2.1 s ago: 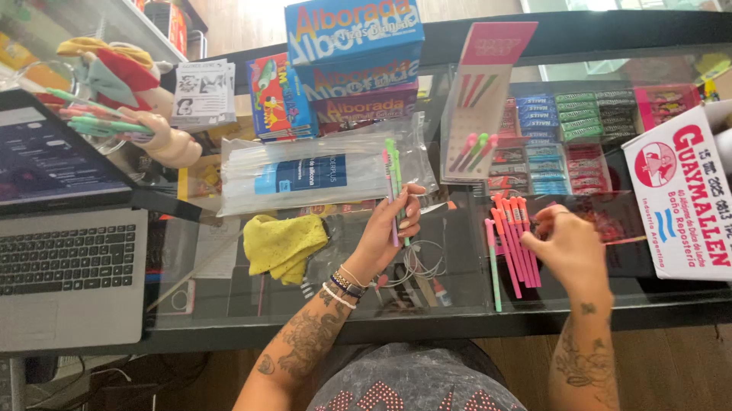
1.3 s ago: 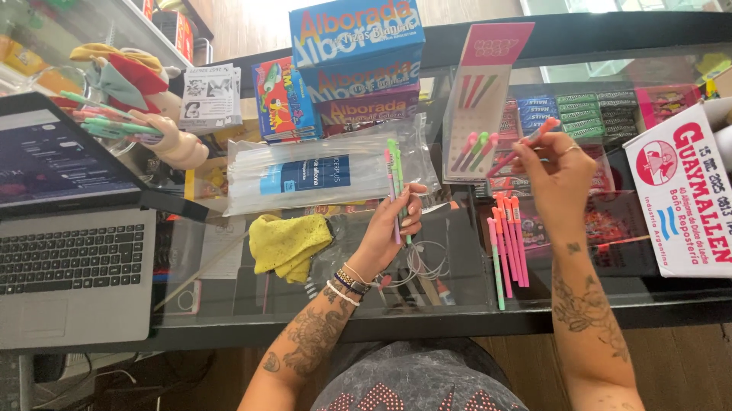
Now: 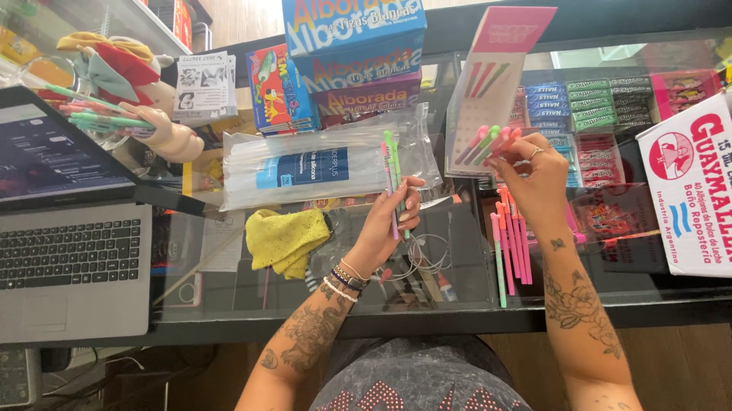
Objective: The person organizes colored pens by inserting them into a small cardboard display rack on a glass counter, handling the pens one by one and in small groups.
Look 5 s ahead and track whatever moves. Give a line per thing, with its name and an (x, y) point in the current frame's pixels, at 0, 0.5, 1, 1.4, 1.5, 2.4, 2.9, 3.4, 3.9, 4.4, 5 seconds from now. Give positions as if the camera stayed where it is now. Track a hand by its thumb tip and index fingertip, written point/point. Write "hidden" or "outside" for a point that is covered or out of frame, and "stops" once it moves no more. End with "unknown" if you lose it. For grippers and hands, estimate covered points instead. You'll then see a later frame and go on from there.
bunch of pastel pens with pink and green caps: (392, 180) (391, 177) (372, 165) (457, 127) (453, 125) (441, 139) stops
pink pen with orange cap: (503, 146) (501, 143) (493, 144) (501, 149) (497, 146) (494, 149) (497, 148) (494, 152) (494, 152) (516, 138) (493, 142)
green pen with pink cap: (495, 144) (495, 144) (495, 144) (493, 149) (491, 145) (488, 149) (488, 145) (490, 146) (591, 144) (548, 145) (509, 158)
left hand: (404, 184)/(422, 181) (403, 182)/(419, 186) (408, 182)/(405, 168) (484, 160)/(458, 156) (480, 159)/(464, 149) (472, 164)/(463, 151) (464, 163)/(459, 155) (470, 163)/(464, 152) (466, 162)/(450, 174) (463, 165)/(456, 152) (468, 164)/(461, 150)
right hand: (489, 159)/(497, 152) (484, 165)/(499, 155) (470, 166)/(488, 170) (479, 166)/(488, 155) (478, 165)/(486, 154) (473, 166)/(484, 162) (475, 162)/(494, 147) (480, 148)/(490, 135) (598, 104)/(592, 119) (499, 146)/(518, 161) (477, 152)/(484, 151)

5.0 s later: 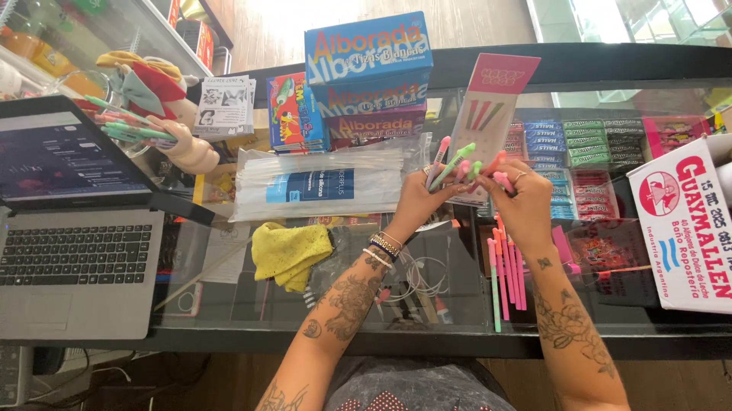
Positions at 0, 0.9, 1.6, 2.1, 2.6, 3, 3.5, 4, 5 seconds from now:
bunch of pastel pens with pink and green caps: (445, 166) (444, 165) (445, 163) (445, 165) (449, 165) (426, 147) (464, 222) (436, 208) (405, 193)
green pen with pink cap: (504, 184) (533, 180) (513, 177) (494, 174) (496, 174) (491, 178) stops
mint pen with green cap: hidden hidden hidden hidden hidden hidden (478, 217) (494, 207) (556, 172)
left hand: (467, 188)/(461, 175) (463, 190)/(456, 177) (466, 185)/(461, 173) (462, 189)/(458, 176) (465, 188)/(461, 175) (447, 165)/(452, 142) (463, 236)/(464, 265) (447, 228)/(461, 222) (413, 199)/(433, 202)
right hand: (476, 177)/(482, 177) (543, 163)/(527, 153) (507, 170)/(506, 156) (484, 185)/(491, 178) (487, 186)/(493, 180) (494, 192)/(522, 145) (476, 237)/(480, 218) (517, 195)/(499, 193) (611, 151)/(605, 141)

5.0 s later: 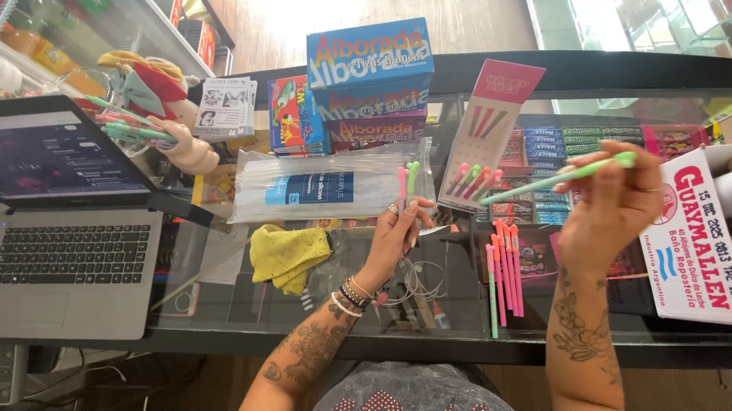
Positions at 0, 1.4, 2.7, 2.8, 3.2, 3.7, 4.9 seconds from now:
bunch of pastel pens with pink and green caps: (406, 198) (436, 220) (427, 194) (429, 193) (418, 193) (433, 213) (397, 195)
mint pen with green cap: (558, 179) (466, 207) (441, 170) (443, 170) (434, 168) (468, 202) (477, 175)
lilac pen with green cap: (468, 180) (468, 180) (469, 180) (473, 176) (609, 158) (522, 174) (520, 162)
left hand: (414, 203)/(434, 207) (450, 225)/(459, 243) (433, 198)/(445, 198) (435, 200)/(445, 200) (431, 202)/(436, 177) (445, 225)/(469, 229) (410, 196)/(429, 197)
right hand: (613, 160)/(607, 150) (486, 206)/(495, 179) (466, 193)/(470, 139) (467, 187)/(480, 137) (610, 151)/(602, 149) (477, 194)/(486, 164) (488, 158)/(500, 153)

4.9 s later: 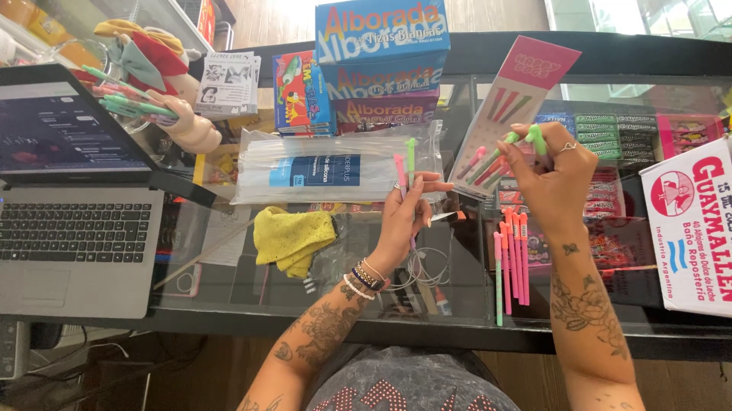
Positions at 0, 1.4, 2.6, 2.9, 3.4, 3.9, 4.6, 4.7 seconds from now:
pink and white cardboard pen display rack: (511, 114) (506, 112) (497, 130) stops
bunch of pastel pens with pink and green caps: (406, 178) (422, 184) (418, 183) (419, 183) (426, 188) (430, 195) (406, 196) (403, 191)
mint pen with green cap: (491, 160) (481, 169) (484, 182) stops
lilac pen with green cap: (538, 146) (511, 161) (586, 153) (565, 159) (575, 155) (598, 207) (439, 147) (434, 142)
left hand: (419, 180)/(439, 181) (435, 186)/(453, 186) (427, 181)/(447, 174) (428, 180)/(448, 174) (412, 180)/(446, 186) (456, 214)/(459, 206) (434, 201)/(454, 194) (431, 194)/(449, 186)
right hand: (503, 142)/(516, 137) (483, 159)/(492, 158) (595, 142)/(556, 121) (555, 159)/(528, 138) (547, 156)/(536, 140) (591, 195)/(559, 189) (522, 245)/(539, 232) (521, 247)/(536, 236)

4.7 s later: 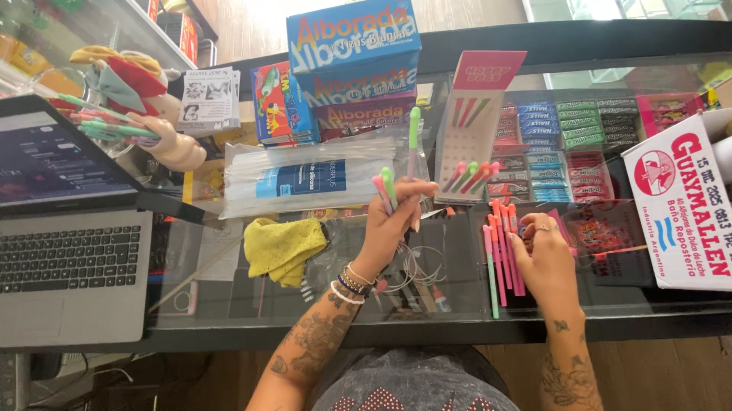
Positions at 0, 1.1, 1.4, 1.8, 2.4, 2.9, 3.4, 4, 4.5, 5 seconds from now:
bunch of pastel pens with pink and green caps: (387, 194) (389, 187) (391, 186) (392, 185) (397, 187) (411, 191) (409, 191) (408, 190) (400, 188) (440, 183)
pink pen with orange cap: (477, 178) (477, 178) (477, 178) (477, 178) (477, 178) (477, 178) (477, 178) (477, 178) (477, 178) (473, 225)
green pen with pink cap: (487, 177) (487, 177) (487, 177) (487, 177) (487, 177) (487, 177) (487, 177) (487, 177) (487, 177) (483, 225)
mint pen with green cap: (465, 177) (465, 177) (465, 177) (465, 177) (465, 177) (465, 177) (465, 177) (465, 177) (465, 177) (461, 224)
lilac pen with green cap: (413, 144) (412, 147) (413, 148) (417, 149) (424, 151) (431, 158) (429, 158) (426, 158) (412, 150) (457, 144)
pink pen with orange cap: (518, 250) (531, 134) (488, 148) (483, 151) (477, 162) (478, 163) (478, 163) (478, 163) (478, 163) (472, 209)
pink pen with orange cap: (511, 249) (511, 249) (511, 249) (511, 249) (511, 249) (511, 249) (511, 249) (536, 242) (520, 116) (539, 128)
left hand: (414, 196)/(432, 185) (415, 190)/(431, 185) (414, 189)/(432, 184) (417, 188)/(435, 184) (419, 198)/(432, 184) (431, 200)/(444, 180) (429, 201)/(440, 182) (426, 198)/(442, 184) (416, 189)/(432, 175) (463, 191)/(458, 182)
right hand: (511, 240)/(525, 228) (520, 132)/(542, 125) (484, 154)/(488, 146) (484, 155)/(479, 164) (489, 170)/(471, 167) (488, 192)/(492, 161) (477, 183)/(487, 149) (522, 236)/(524, 221) (522, 121)/(522, 118) (518, 140)/(520, 135)

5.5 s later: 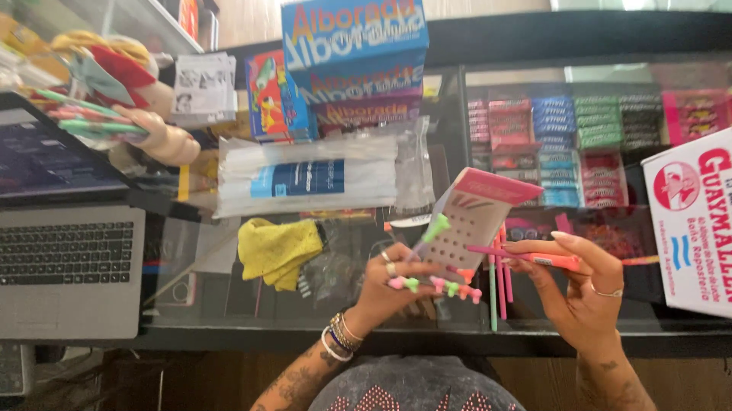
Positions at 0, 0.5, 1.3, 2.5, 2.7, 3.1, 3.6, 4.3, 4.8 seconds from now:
bunch of pastel pens with pink and green caps: (405, 282) (386, 229) (397, 232) (409, 237) (409, 237) (409, 234) stops
pink pen with orange cap: (463, 290) (456, 283) stops
lilac pen with green cap: (427, 237) (412, 184) (421, 191) stops
pink pen with orange cap: (524, 257) (492, 243) (472, 233) (465, 247) stops
pink pen with orange cap: (504, 257) (504, 257) (504, 257) (504, 257) (504, 257) (519, 235) (531, 250) (475, 231) (470, 238)
left hand: (436, 288)/(436, 265) (429, 246)/(423, 208) (433, 245)/(430, 212) stops
right hand: (530, 269)/(563, 239) (501, 261)/(515, 235) (474, 252)/(493, 219) (507, 230)/(526, 236) (511, 230)/(526, 230) (518, 247)/(523, 250) (513, 256)/(522, 249) (481, 240)/(475, 228) (463, 252)/(467, 234)

